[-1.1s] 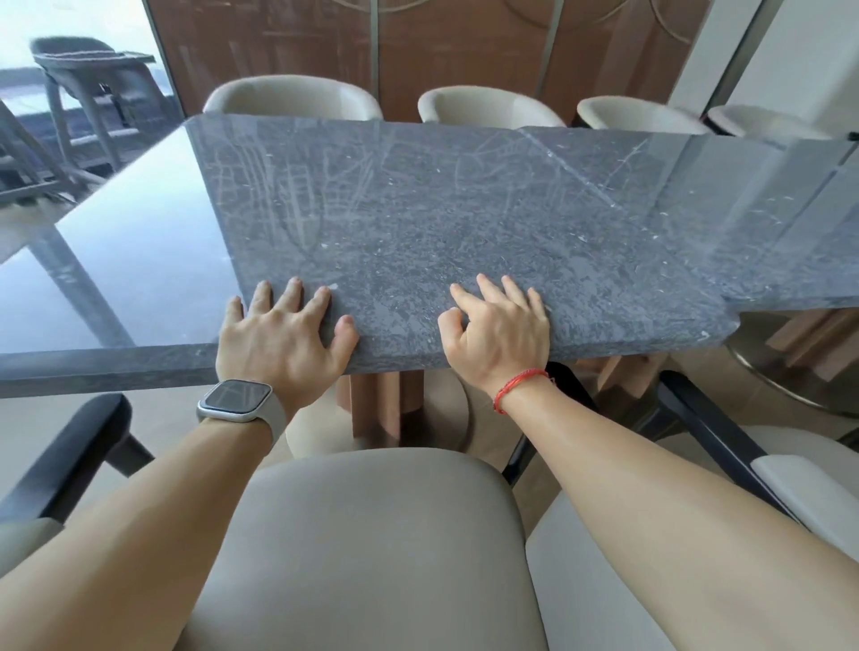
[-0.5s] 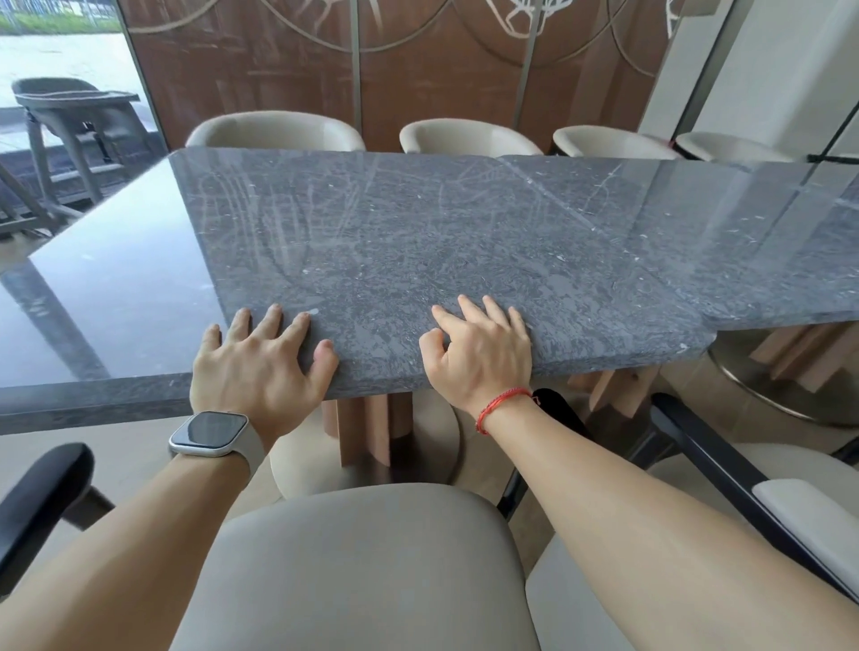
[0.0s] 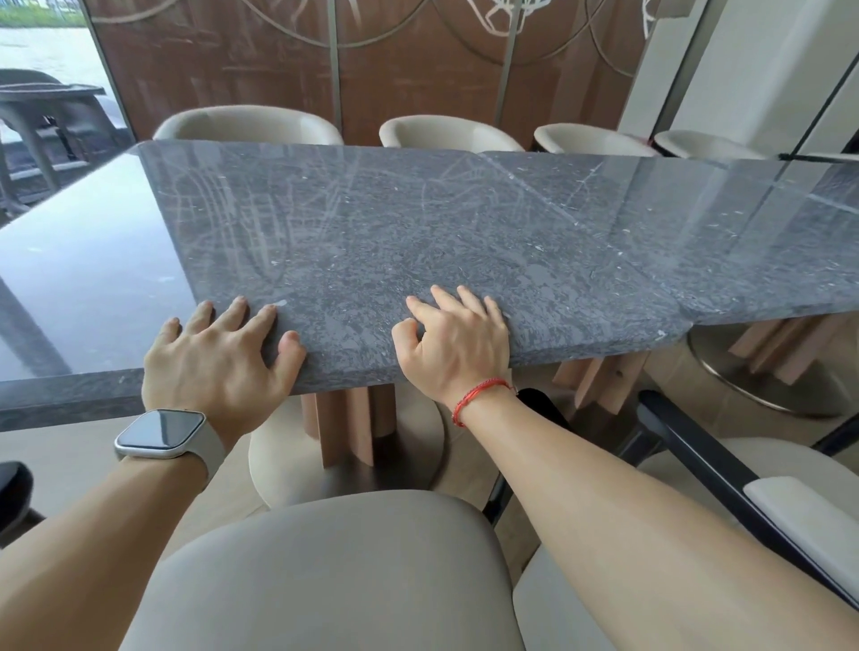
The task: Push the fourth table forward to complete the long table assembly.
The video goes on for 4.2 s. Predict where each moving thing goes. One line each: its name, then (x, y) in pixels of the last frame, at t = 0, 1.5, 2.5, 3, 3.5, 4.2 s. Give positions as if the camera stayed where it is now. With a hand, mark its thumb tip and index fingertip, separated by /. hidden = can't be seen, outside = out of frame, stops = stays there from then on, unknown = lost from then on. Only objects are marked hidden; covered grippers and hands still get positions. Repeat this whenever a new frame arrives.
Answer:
gray marble pedestal table: (322, 243) (315, 242) (318, 237) (310, 196) (320, 184) (346, 188)
left hand: (290, 331)/(270, 321) (284, 308)/(266, 324) (283, 307)/(262, 324) (295, 314)/(278, 296) (290, 311)/(274, 293) (316, 312)/(293, 301)
right hand: (412, 328)/(412, 325) (407, 305)/(404, 306) (407, 302)/(409, 307) (390, 302)/(406, 277) (389, 301)/(409, 281) (388, 297)/(407, 271)

